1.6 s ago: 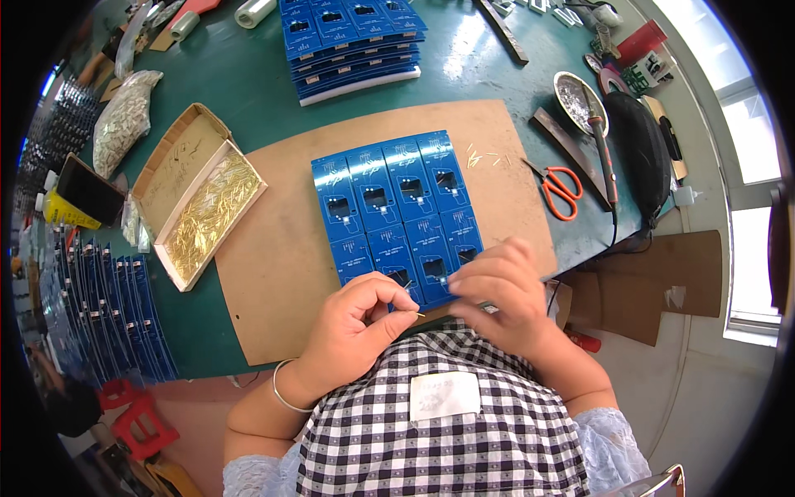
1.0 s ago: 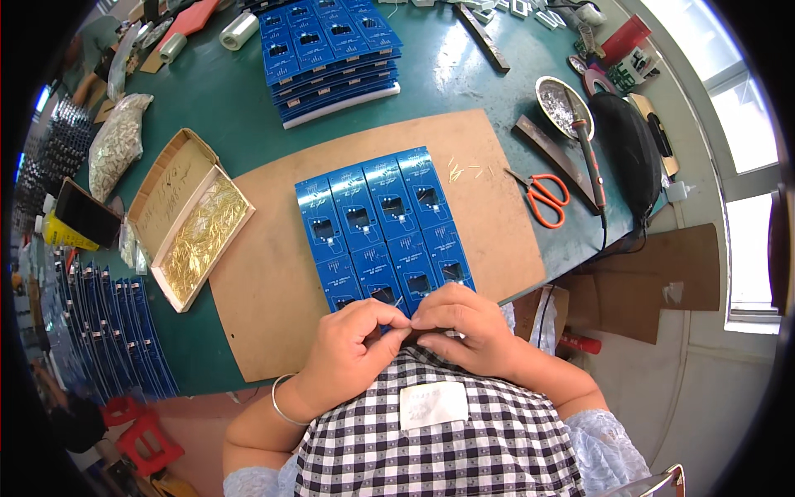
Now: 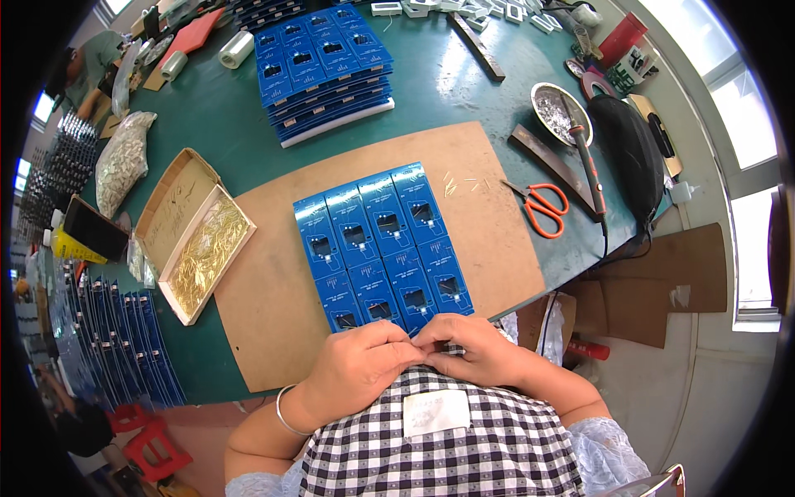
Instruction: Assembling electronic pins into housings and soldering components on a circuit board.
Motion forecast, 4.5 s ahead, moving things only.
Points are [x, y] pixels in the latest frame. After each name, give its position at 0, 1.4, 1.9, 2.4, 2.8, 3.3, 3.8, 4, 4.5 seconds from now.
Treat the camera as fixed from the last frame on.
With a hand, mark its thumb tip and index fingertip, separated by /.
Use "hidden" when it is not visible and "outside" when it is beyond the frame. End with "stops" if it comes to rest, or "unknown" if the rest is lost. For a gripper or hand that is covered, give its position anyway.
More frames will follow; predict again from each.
small gold pins: hidden hidden hidden hidden hidden [203, 273] [418, 316] [417, 315] [391, 306]
left hand: [413, 362]/[421, 354] [398, 296]/[398, 290] [399, 293]/[399, 285] [417, 344]/[412, 288] [198, 255]/[200, 247] [220, 261]/[215, 259] [409, 327]/[406, 319] [408, 323]/[407, 317] [384, 314]/[390, 303]
right hand: [424, 365]/[411, 347] [457, 315]/[452, 294] [453, 307]/[448, 292] [470, 300]/[460, 287] [467, 300]/[458, 286] [461, 306]/[452, 288] [426, 325]/[424, 314] [445, 299]/[446, 292] [451, 276]/[453, 272]

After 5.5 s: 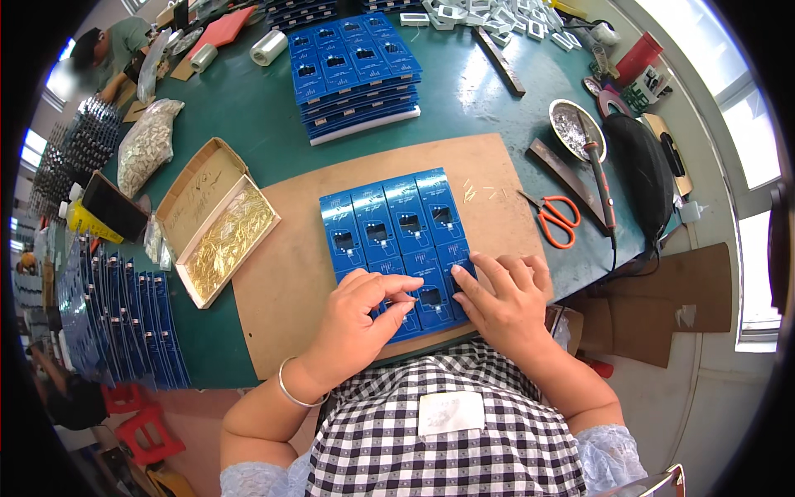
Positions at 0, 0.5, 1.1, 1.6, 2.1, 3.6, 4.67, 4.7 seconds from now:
small gold pins: [412, 299] [422, 306] [407, 299] [409, 302] [432, 291] hidden hidden hidden
left hand: [408, 307]/[418, 283] [409, 312]/[421, 286] [398, 303]/[407, 292] [403, 305]/[400, 298] [419, 294]/[422, 289] [411, 328]/[419, 292] [379, 354]/[387, 345] [380, 358]/[387, 349]
right hand: [464, 295]/[461, 270] [457, 308]/[456, 286] [470, 285]/[471, 281] [466, 280]/[467, 277] [462, 314]/[464, 276] [455, 319]/[457, 278] [603, 204]/[580, 199] [604, 204]/[584, 202]

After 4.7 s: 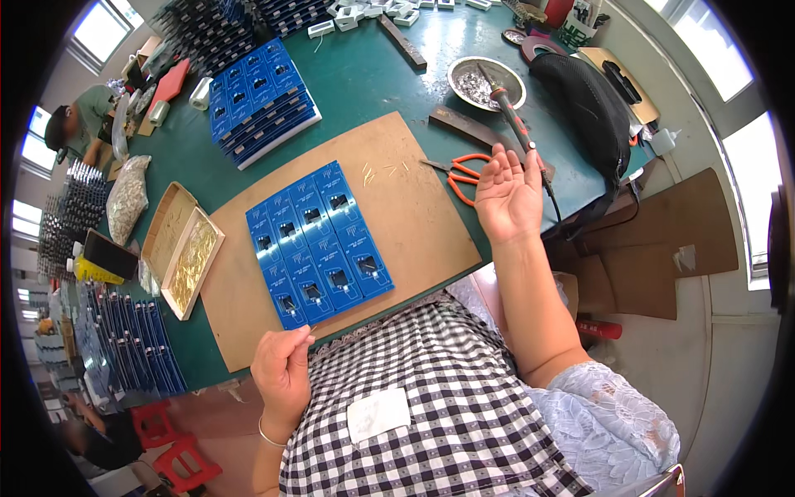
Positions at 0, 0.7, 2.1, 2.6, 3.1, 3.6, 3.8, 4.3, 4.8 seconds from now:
grey and orange soldering iron: [512, 116] [361, 274] [482, 82] [415, 97] [505, 121] [485, 91] [445, 106] [533, 135] [365, 255]
metal bowl of solder scraps: [486, 84] [486, 84] [479, 79] [400, 94] [398, 108] [398, 108] [398, 107] [444, 121] [441, 122]
flat dark metal bar: [479, 132] [479, 132] [479, 132] [487, 133] [495, 135] [507, 106] [512, 119] stops
thin silver solder wire: hidden hidden [319, 277] [332, 283] [315, 281] [310, 278] [311, 270] [318, 284] [353, 304]
left hand: [304, 339]/[304, 330] [352, 350]/[343, 342] [312, 314]/[314, 307] [325, 318]/[324, 310] [310, 313]/[309, 305] [304, 313]/[304, 306] [303, 305]/[303, 296] [296, 300]/[295, 295] [336, 314]/[332, 307]
right hand: [534, 151]/[512, 155] [367, 338]/[362, 317] [473, 102]/[470, 91] [413, 129]/[407, 120] [492, 152]/[495, 135] [472, 123]/[474, 110] [447, 133]/[436, 120] [499, 173]/[526, 162] [372, 321]/[362, 309]

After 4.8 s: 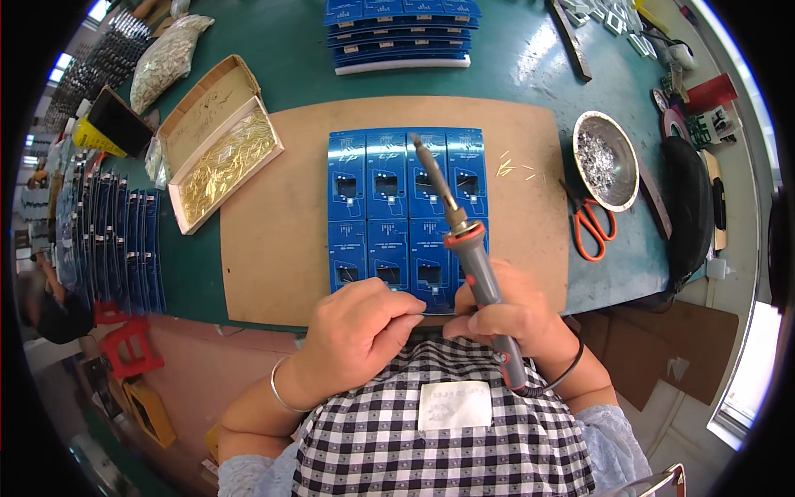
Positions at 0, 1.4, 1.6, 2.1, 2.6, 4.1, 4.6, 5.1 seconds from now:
grey and orange soldering iron: [477, 263] [477, 272] [471, 268] [456, 260] [471, 263] [486, 305] [474, 322] [468, 324]
thin silver solder wire: [441, 314] [344, 285] [344, 285] [345, 282] [353, 282] [355, 299] stops
left hand: [412, 315]/[414, 308] [331, 302]/[322, 304] [332, 301]/[322, 304] [330, 300]/[324, 301] [333, 297]/[327, 303] [336, 314]/[332, 317] [335, 309]/[332, 309] [333, 306]/[332, 310]
right hand: [452, 339]/[454, 327] [482, 278]/[477, 259] [476, 271]/[469, 256] [461, 258]/[455, 247] [477, 261]/[472, 251] [494, 325]/[496, 292] [475, 337]/[481, 310] [469, 336]/[477, 312]

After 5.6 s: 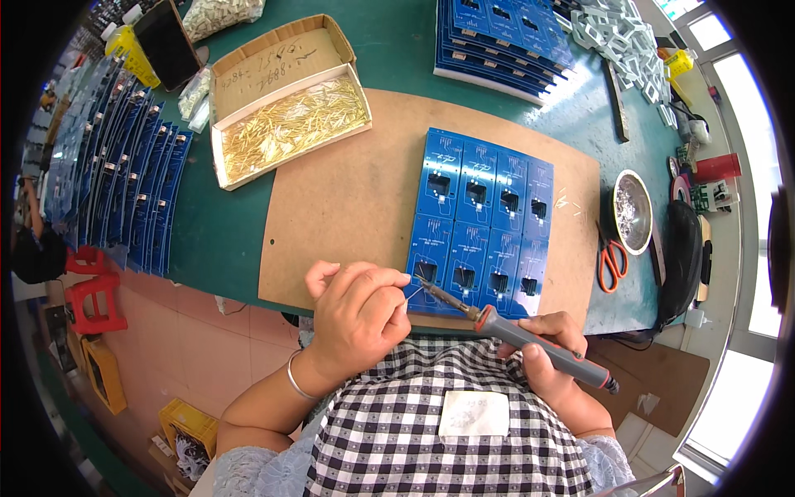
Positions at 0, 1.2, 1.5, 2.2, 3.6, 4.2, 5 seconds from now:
grey and orange soldering iron: [514, 334] [544, 342] [542, 342] [539, 343] [571, 339] [561, 345] [565, 337]
thin silver solder wire: [415, 292] [444, 294] [443, 293] [448, 298] [465, 302] [479, 301] [476, 288]
left hand: [388, 299]/[394, 305] [419, 304]/[424, 313] [419, 303]/[424, 310] [429, 308]/[431, 310] [443, 312]/[451, 312] [458, 312]/[466, 310] [452, 296]/[465, 294]
right hand: [516, 346]/[522, 327] [547, 367]/[547, 331] [550, 365]/[546, 329] [549, 367]/[545, 329] [584, 353]/[576, 328] [570, 356]/[563, 333] [575, 350]/[567, 327]

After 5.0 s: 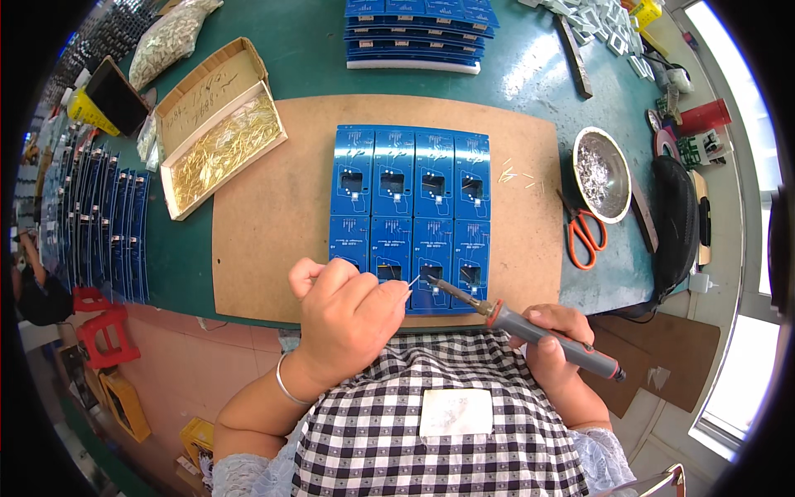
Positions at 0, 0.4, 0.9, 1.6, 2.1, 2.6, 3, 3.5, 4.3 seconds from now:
grey and orange soldering iron: [525, 328] [523, 332] [570, 324] [557, 323] [559, 321] [551, 323] [549, 319] [567, 314] [566, 280]
thin silver solder wire: [414, 282] [408, 282] [423, 287] [456, 297] [453, 292] [453, 290] [453, 287] [451, 267] [456, 277]
left hand: [392, 294]/[399, 291] [389, 293]/[394, 293] [401, 298]/[407, 296] [434, 308]/[439, 307] [429, 305]/[434, 304] unknown
right hand: [537, 342]/[530, 315] [538, 343]/[530, 317] [594, 333]/[579, 315] [572, 324]/[560, 313] [580, 322]/[565, 312] [568, 324]/[555, 313] [565, 318]/[551, 307] [590, 314]/[573, 301] [576, 283]/[566, 270]

